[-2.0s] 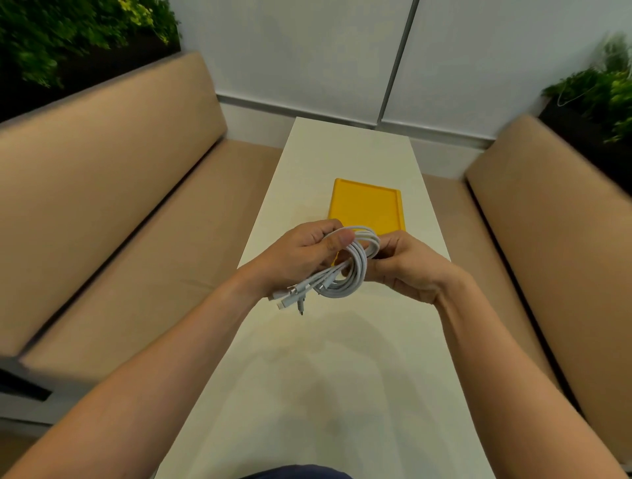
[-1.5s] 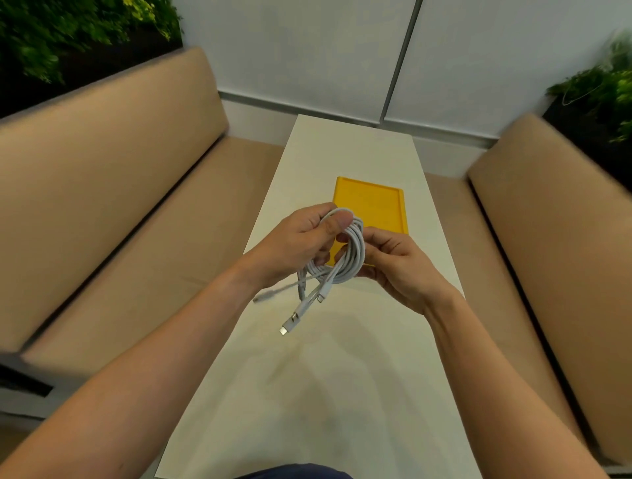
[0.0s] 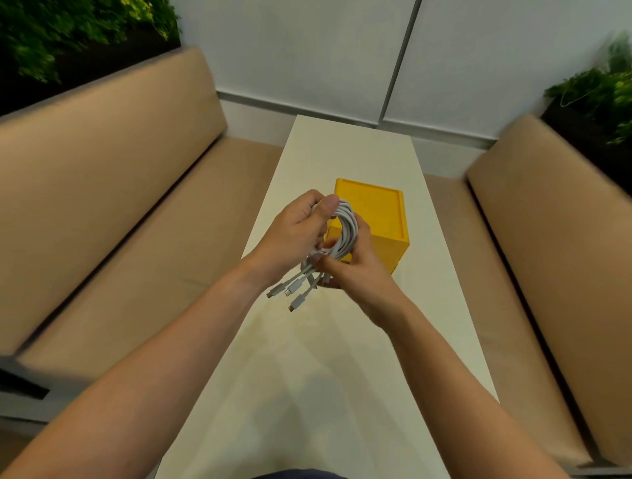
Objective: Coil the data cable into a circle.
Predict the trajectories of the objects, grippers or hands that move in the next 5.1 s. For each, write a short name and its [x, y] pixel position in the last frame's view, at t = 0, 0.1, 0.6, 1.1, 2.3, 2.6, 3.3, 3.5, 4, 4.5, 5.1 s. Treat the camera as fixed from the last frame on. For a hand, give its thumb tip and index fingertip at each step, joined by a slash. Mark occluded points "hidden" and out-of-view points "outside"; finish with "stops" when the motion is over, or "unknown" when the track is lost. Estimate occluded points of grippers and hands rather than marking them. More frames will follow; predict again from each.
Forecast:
white data cable: [332, 235] [331, 235] [331, 236] [339, 246] [327, 220] [329, 230] [346, 235] [346, 239] [353, 242] [353, 243] [355, 248]
left hand: [335, 197]/[334, 217] [334, 199]/[331, 218] [330, 199]/[326, 223] [338, 207]/[336, 227] [302, 185]/[315, 205] [303, 195]/[318, 215] [321, 205]/[337, 228] [320, 210]/[338, 227] [318, 242]/[327, 240] [292, 258]/[329, 245] [321, 261]/[336, 248]
right hand: [313, 255]/[345, 208] [308, 253]/[346, 210] [333, 268]/[347, 225] [325, 248]/[355, 199] [350, 245]/[343, 221] [350, 250]/[333, 227] [359, 236]/[357, 244] [359, 238]/[363, 243] [375, 239]/[381, 242] stops

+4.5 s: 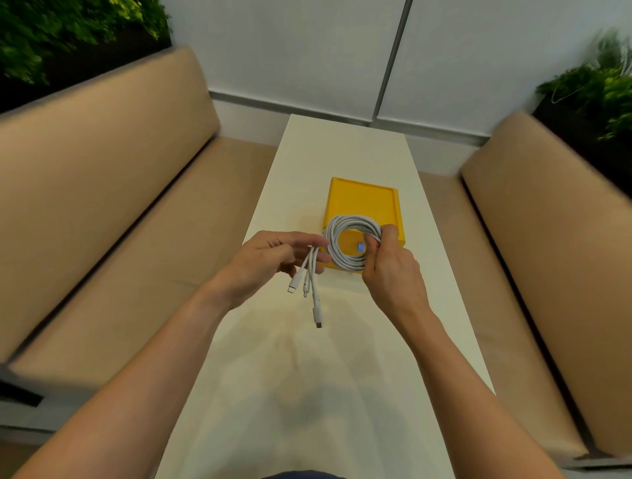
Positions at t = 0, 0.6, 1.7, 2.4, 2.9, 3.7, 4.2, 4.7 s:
white data cable: [349, 243] [350, 247] [336, 252] [331, 251] [332, 246] [328, 232] [332, 226] [330, 223]
left hand: [287, 259]/[324, 246] [317, 262]/[332, 248] [303, 244]/[304, 238] [325, 248]/[309, 239] [316, 236]/[307, 238] [319, 237]/[313, 236] [318, 231]/[333, 219] [335, 239]/[333, 240]
right hand: [370, 236]/[376, 241] [368, 240]/[374, 244] [356, 257]/[356, 260] [349, 258]/[349, 261] [345, 258]/[342, 261] [349, 236]/[338, 239] [350, 229]/[339, 230] [346, 233]/[334, 228]

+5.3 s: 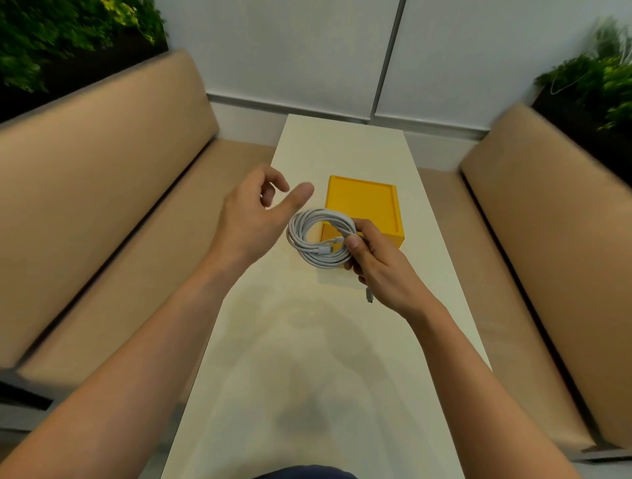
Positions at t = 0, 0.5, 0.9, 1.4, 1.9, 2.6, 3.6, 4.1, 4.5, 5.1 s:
white data cable: [322, 238] [322, 224] [321, 227] [311, 225] [306, 218] [318, 230] [322, 243] [325, 243] [313, 252] [312, 257]
left hand: [310, 187]/[289, 191] [339, 236]/[323, 201] [336, 238]/[324, 209] [320, 237]/[308, 216] [319, 229]/[309, 207] [330, 239]/[321, 222] [332, 259]/[320, 238] [335, 262]/[317, 242] [321, 277]/[313, 241] [321, 276]/[315, 251]
right hand: [350, 235]/[338, 231] [350, 221]/[337, 215] [347, 219]/[336, 211] [352, 233]/[341, 212] [343, 224]/[343, 219] [354, 231]/[345, 233] [356, 238]/[344, 228] [358, 238]/[343, 232] [345, 253]/[333, 241] [343, 257]/[339, 251]

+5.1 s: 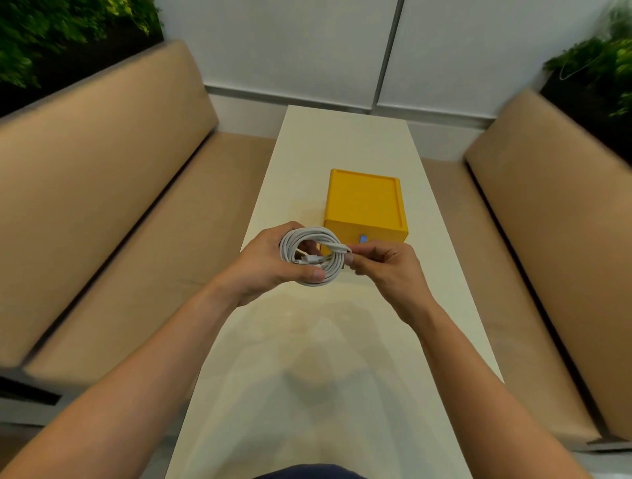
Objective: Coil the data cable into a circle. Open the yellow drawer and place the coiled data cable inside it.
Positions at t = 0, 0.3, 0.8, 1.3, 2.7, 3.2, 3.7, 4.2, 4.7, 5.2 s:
white data cable: [313, 256] [313, 253] [325, 275] [326, 281] [341, 313] [346, 307] [339, 310] [331, 333] [332, 330] [344, 324]
left hand: [322, 276]/[316, 249] [328, 269]/[316, 244] [336, 292]/[328, 266] [337, 298]/[324, 270] [311, 302]/[321, 312] [328, 320]/[327, 312] [326, 296]/[329, 307] [327, 313]/[329, 315] [328, 303]/[326, 319] [337, 321]/[329, 315]
right hand: [345, 256]/[341, 249] [345, 264]/[336, 247] [341, 280]/[338, 271] [345, 285]/[341, 277] [356, 317]/[358, 316] [363, 311]/[364, 308] [354, 327]/[356, 316] [353, 358]/[348, 337] [343, 348]/[349, 303] [353, 347]/[349, 339]

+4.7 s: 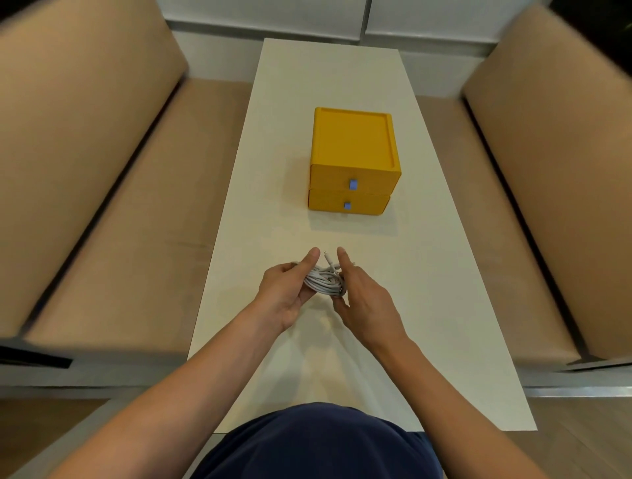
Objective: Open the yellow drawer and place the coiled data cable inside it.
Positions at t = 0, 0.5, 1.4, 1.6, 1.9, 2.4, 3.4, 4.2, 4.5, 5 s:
white data cable: [324, 278] [336, 271] [337, 293] [339, 301] stops
yellow lower drawer with blue pull tab: [348, 202] [348, 202] [348, 202] [348, 202] [348, 202] [348, 202] [348, 202] [353, 205] [353, 216] [355, 226]
left hand: [317, 251]/[317, 268] [328, 269]/[320, 263] [328, 277]/[317, 287] [329, 288]/[317, 298] [341, 294]/[316, 308] [337, 296]/[309, 312] [317, 195]/[311, 167] [333, 171]/[333, 157] stops
right hand: [335, 295]/[340, 250] [345, 293]/[341, 286] [341, 296]/[337, 302] [346, 300]/[350, 301] [358, 297]/[360, 310] [363, 296]/[366, 315] [372, 220]/[368, 219] [356, 209]/[349, 222] [355, 234]/[350, 249] [358, 252]/[350, 266]

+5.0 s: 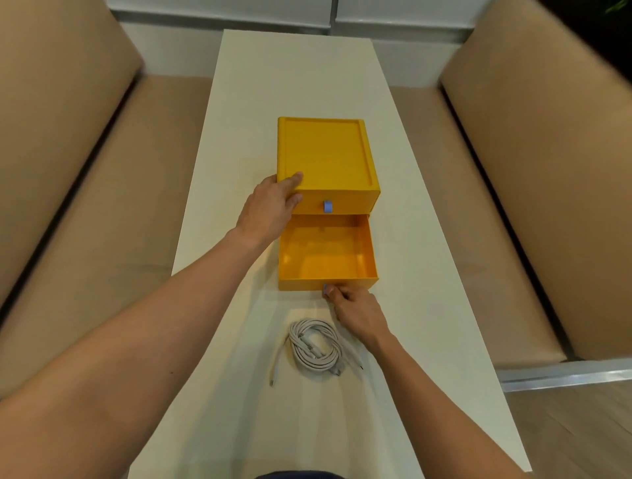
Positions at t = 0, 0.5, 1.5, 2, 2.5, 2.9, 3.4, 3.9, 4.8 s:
white data cable: [315, 346] [315, 346] [323, 315] [326, 244] [324, 244] [319, 245] [327, 240] [327, 240] hidden
yellow lower drawer with blue pull tab: [327, 254] [325, 254] [325, 254] [325, 254] [325, 254] [325, 254] [325, 254] [326, 247] [324, 223]
left hand: [300, 192]/[297, 172] [276, 319]/[257, 308] [315, 311]/[301, 291] [315, 244]/[312, 248] [300, 171]/[293, 148] [306, 185]/[294, 171] [309, 187]/[296, 170] [301, 192]/[293, 170] [301, 192]/[294, 166]
right hand: [332, 283]/[325, 299] [346, 328]/[352, 315] [347, 315]/[345, 295] [342, 237]/[335, 245] [344, 241]/[343, 249] [337, 248]/[342, 242] [361, 258]/[371, 239] [358, 265]/[377, 236] [354, 223]/[367, 210]

